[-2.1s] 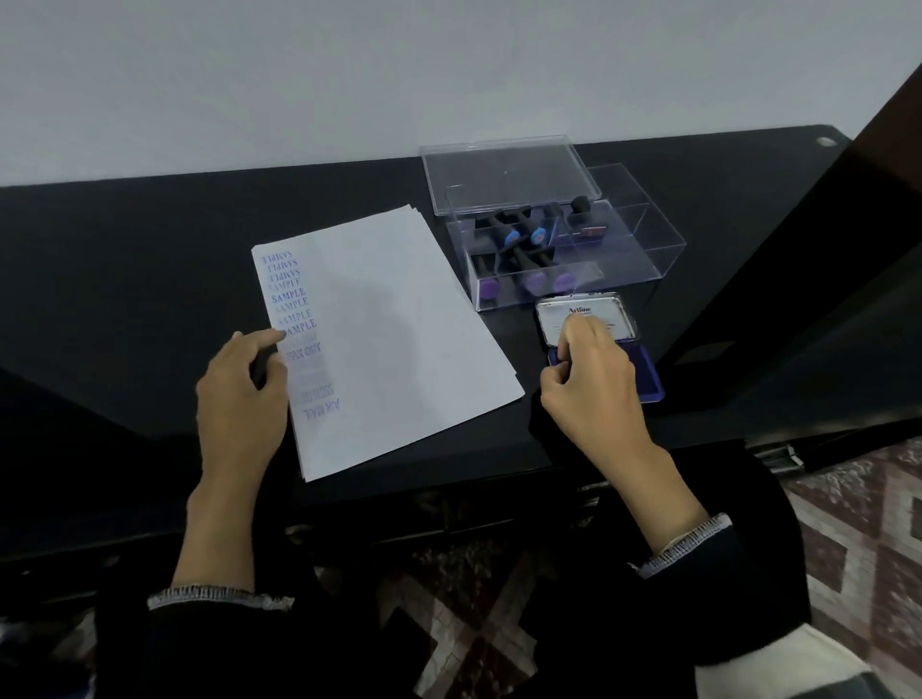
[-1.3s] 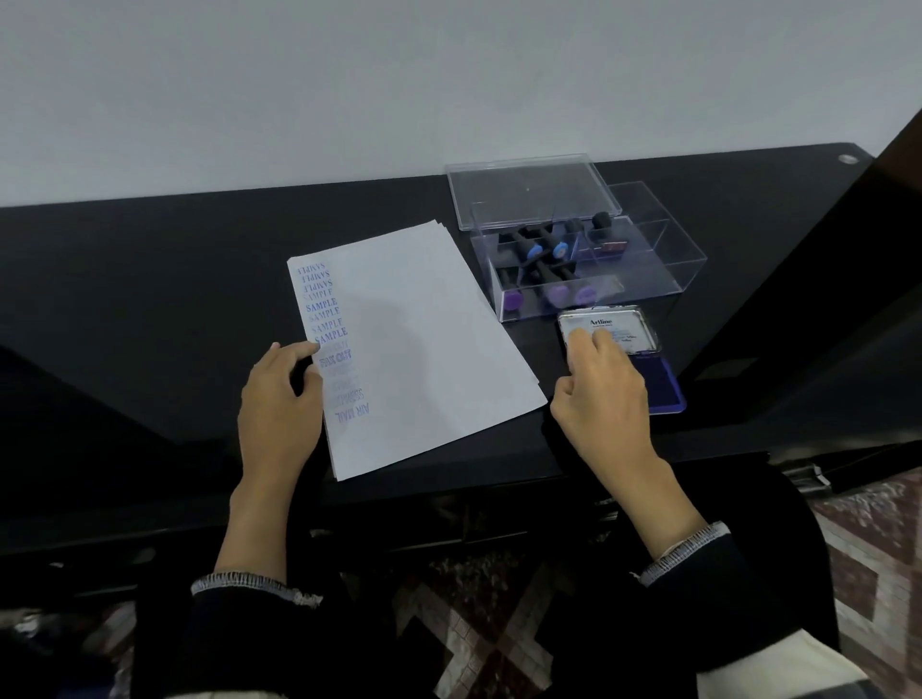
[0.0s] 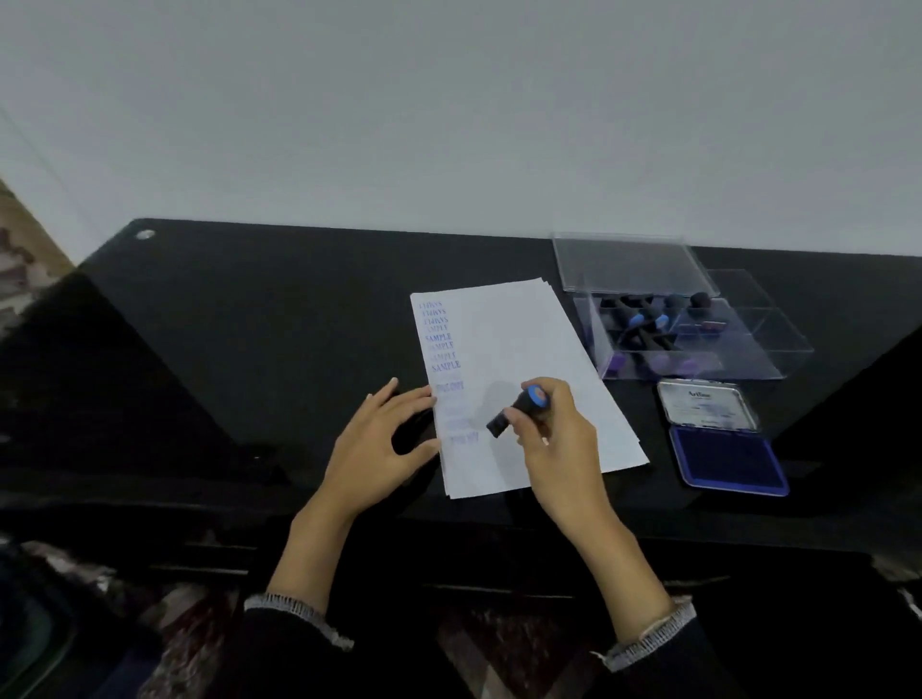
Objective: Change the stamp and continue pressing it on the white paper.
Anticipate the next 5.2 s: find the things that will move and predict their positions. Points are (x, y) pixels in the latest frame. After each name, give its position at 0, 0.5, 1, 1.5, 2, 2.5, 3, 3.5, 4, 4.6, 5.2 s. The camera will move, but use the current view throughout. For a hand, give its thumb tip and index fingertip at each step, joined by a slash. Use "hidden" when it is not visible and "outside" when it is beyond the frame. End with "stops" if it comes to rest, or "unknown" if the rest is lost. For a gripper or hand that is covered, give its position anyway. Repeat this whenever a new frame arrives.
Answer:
black rubber stamp with light blue cap: (519, 409) (480, 429) (471, 438) (471, 437) (472, 438) (472, 441) (472, 440) (472, 438) (472, 434) (583, 405) (601, 417)
left hand: (443, 436)/(439, 391) (443, 444)/(438, 392) (443, 443)/(438, 393) (450, 438)/(438, 393) (455, 440)/(438, 393) (456, 442)/(438, 394) (456, 440)/(438, 393) (439, 437)/(436, 396) (438, 436)/(437, 395) (440, 436)/(437, 395) (447, 396)/(460, 376)
right hand: (511, 410)/(519, 387) (466, 435)/(475, 417) (455, 445)/(462, 427) (453, 446)/(462, 427) (451, 446)/(463, 428) (452, 450)/(464, 429) (454, 447)/(463, 431) (456, 445)/(466, 432) (455, 442)/(465, 434) (577, 395)/(577, 396) (590, 425)/(593, 410)

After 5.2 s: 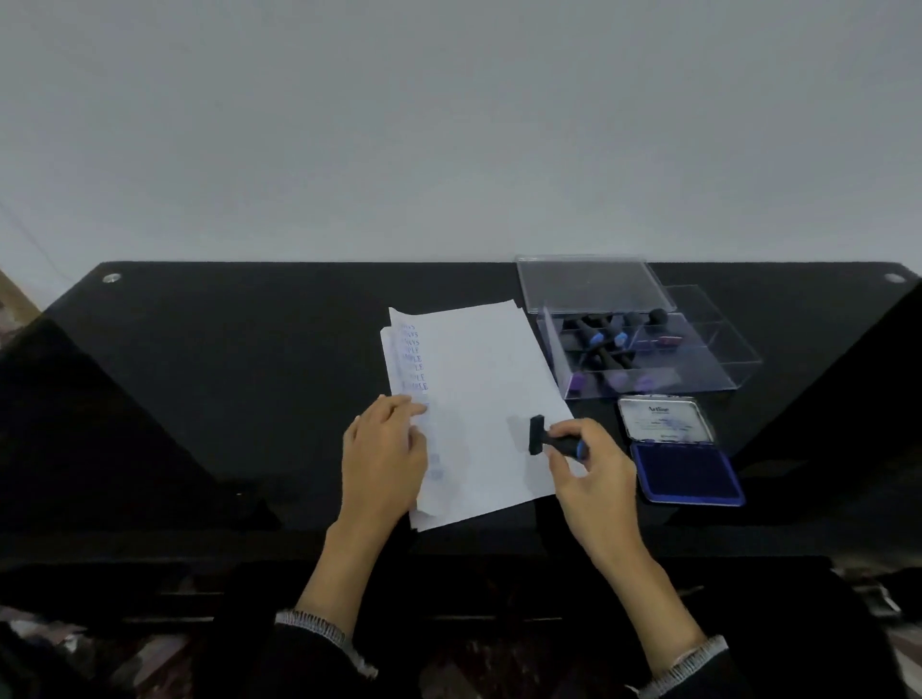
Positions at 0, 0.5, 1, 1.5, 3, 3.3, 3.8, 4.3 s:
black rubber stamp with light blue cap: (558, 441) (688, 381) (600, 302) (560, 317) (561, 337) stops
left hand: (409, 428)/(422, 408) (502, 392)/(500, 367) (508, 394)/(470, 372) (486, 383)/(474, 370) (425, 416)/(399, 399) (517, 400)/(519, 375) (577, 385)/(568, 349) (572, 384)/(568, 351)
right hand: (547, 450)/(548, 435) (665, 368)/(681, 375) (597, 301)/(607, 302) (566, 319)/(571, 320) (553, 424)/(568, 409) (632, 392)/(627, 378) (685, 319)/(678, 313) (634, 318)/(646, 305)

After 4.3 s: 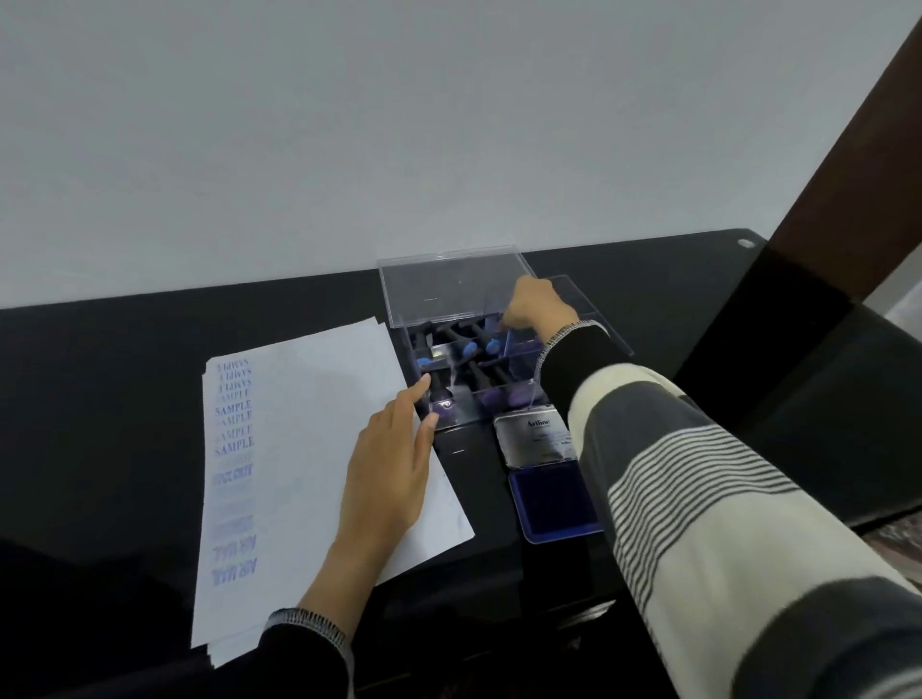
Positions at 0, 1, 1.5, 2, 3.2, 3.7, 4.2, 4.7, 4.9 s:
black rubber stamp with dark blue cap: (510, 323) (606, 448) (605, 449) (587, 446) (577, 453) (580, 450) (576, 446) stops
left hand: (433, 417)/(426, 376) (457, 460)/(449, 444) (538, 540)/(501, 448) (537, 532)/(503, 450) (244, 480)/(228, 444) stops
right hand: (509, 319)/(521, 302) (618, 419)/(606, 438) (598, 435)/(593, 453) (577, 439)/(578, 452) (572, 447)/(580, 463) (573, 450)/(577, 462) (570, 444)/(574, 456) stops

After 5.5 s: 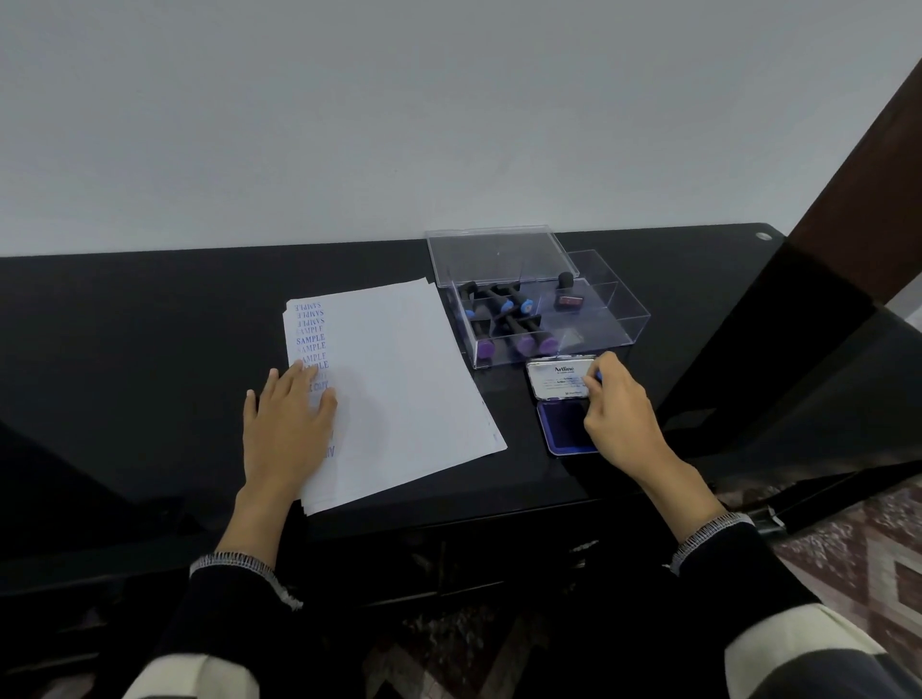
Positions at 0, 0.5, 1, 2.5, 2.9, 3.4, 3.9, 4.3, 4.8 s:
black rubber stamp with dark blue cap: (595, 382) (598, 385) (594, 382) (441, 403) (350, 432) (324, 452) stops
left hand: (325, 391)/(309, 365) (324, 391)/(308, 365) (325, 391)/(309, 364) (309, 448)/(301, 436) (301, 446)/(300, 430) (302, 443)/(301, 426) (303, 442)/(302, 426) (300, 439)/(297, 418) (295, 431)/(286, 408)
right hand: (592, 379)/(593, 390) (593, 383)/(595, 393) (591, 381)/(593, 390) (445, 392)/(445, 378) (343, 429)/(339, 397) (313, 460)/(311, 442) (314, 465)/(313, 444) (314, 464)/(322, 444) (313, 463)/(323, 443)

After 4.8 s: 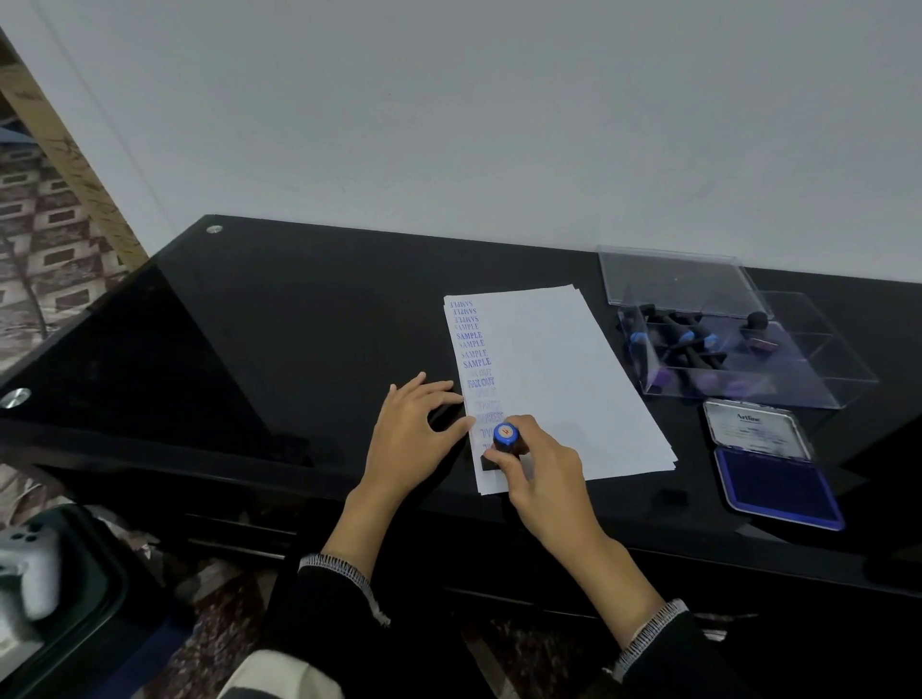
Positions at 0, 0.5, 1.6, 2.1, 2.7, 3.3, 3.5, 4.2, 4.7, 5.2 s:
black rubber stamp with dark blue cap: (503, 442) (502, 444) (509, 438) (587, 421) (698, 423) (862, 486) (858, 488) (819, 481) stops
left hand: (470, 413)/(461, 390) (472, 414)/(462, 390) (472, 414)/(462, 391) (473, 415)/(463, 394) (545, 422)/(556, 412) (723, 483)/(715, 439) (721, 483)/(720, 441) (719, 483)/(719, 441) (722, 482)/(724, 441) (527, 398)/(536, 389)
right hand: (488, 448)/(497, 431) (487, 449)/(497, 429) (492, 441)/(503, 430) (582, 409)/(583, 411) (706, 403)/(698, 408) (840, 476)/(849, 481) (835, 476)/(846, 478) (800, 482)/(811, 471) (800, 482)/(816, 471) (801, 483)/(819, 476)

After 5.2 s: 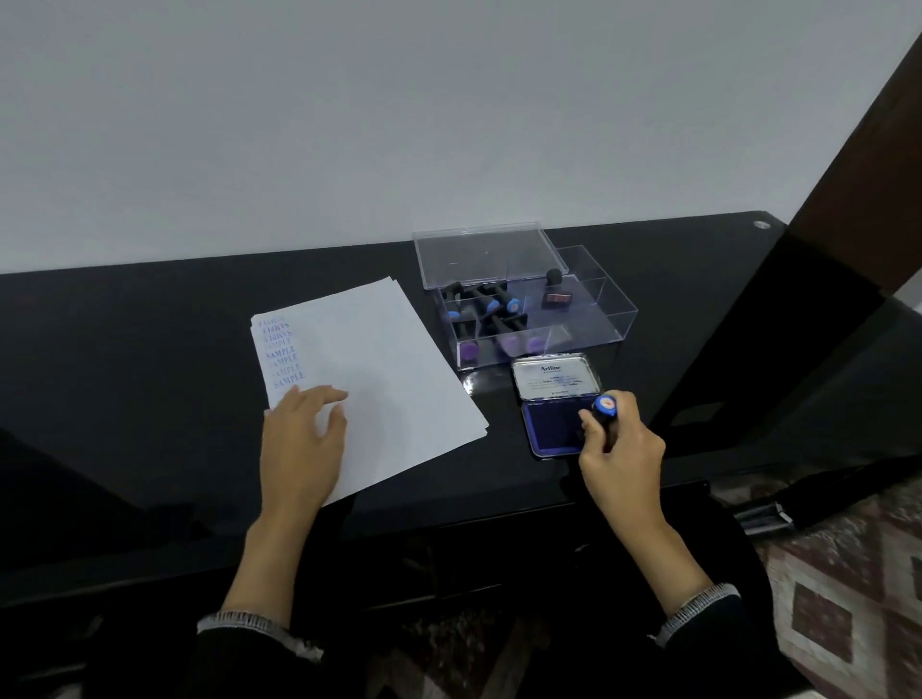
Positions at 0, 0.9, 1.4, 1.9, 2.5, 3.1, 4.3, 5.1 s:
black rubber stamp with dark blue cap: (601, 414) (554, 405) (549, 411) (545, 411) (513, 393) (338, 439) (304, 471) (310, 469)
left hand: (334, 406)/(345, 394) (307, 421)/(309, 402) (307, 421)/(310, 403) (309, 422)/(310, 402) (280, 419)/(288, 394) (288, 467)/(287, 429) (294, 464)/(288, 428) (286, 451)/(271, 417)
right hand: (587, 416)/(596, 406) (559, 415)/(551, 401) (549, 427)/(543, 407) (561, 430)/(546, 411) (514, 410)/(500, 370) (320, 436)/(336, 443) (278, 483)/(302, 471) (288, 484)/(304, 469)

